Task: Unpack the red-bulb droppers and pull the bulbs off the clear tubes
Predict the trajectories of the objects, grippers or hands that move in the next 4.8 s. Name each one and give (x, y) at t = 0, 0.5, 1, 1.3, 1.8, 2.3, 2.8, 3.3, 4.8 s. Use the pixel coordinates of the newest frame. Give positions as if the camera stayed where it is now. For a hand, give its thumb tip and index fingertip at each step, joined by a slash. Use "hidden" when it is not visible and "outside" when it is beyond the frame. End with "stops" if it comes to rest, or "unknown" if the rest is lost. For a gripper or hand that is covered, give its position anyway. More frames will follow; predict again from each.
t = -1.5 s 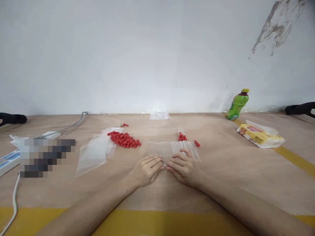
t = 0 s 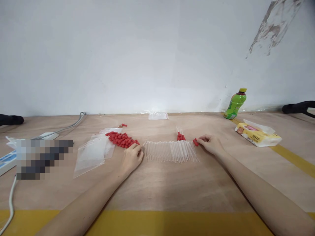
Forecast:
red rubber bulb: (184, 138) (184, 138) (181, 137) (179, 137) (169, 161) (167, 167) (187, 148) (201, 136) (199, 143)
clear dropper tube: (180, 131) (180, 131) (177, 130) (168, 135) (163, 162) (162, 166) (144, 148) (141, 142) hidden
left hand: (141, 149)/(143, 149) (140, 148)/(143, 147) (140, 149)/(143, 146) (143, 151)/(146, 146) (160, 163)/(162, 160) (160, 167)/(162, 165) (141, 154)/(144, 151) (136, 147)/(140, 146) (141, 150)/(142, 149)
right hand: (197, 139)/(197, 141) (194, 135)/(194, 137) (179, 132)/(181, 137) (177, 139)/(178, 138) (172, 161)/(167, 159) (168, 165)/(166, 163) (188, 147)/(186, 145) (201, 137)/(201, 136) (183, 132)/(185, 134)

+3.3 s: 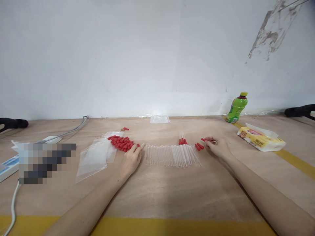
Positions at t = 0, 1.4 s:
red rubber bulb: (204, 140) (201, 147)
right hand: (204, 141)/(204, 140) (185, 136)/(188, 138)

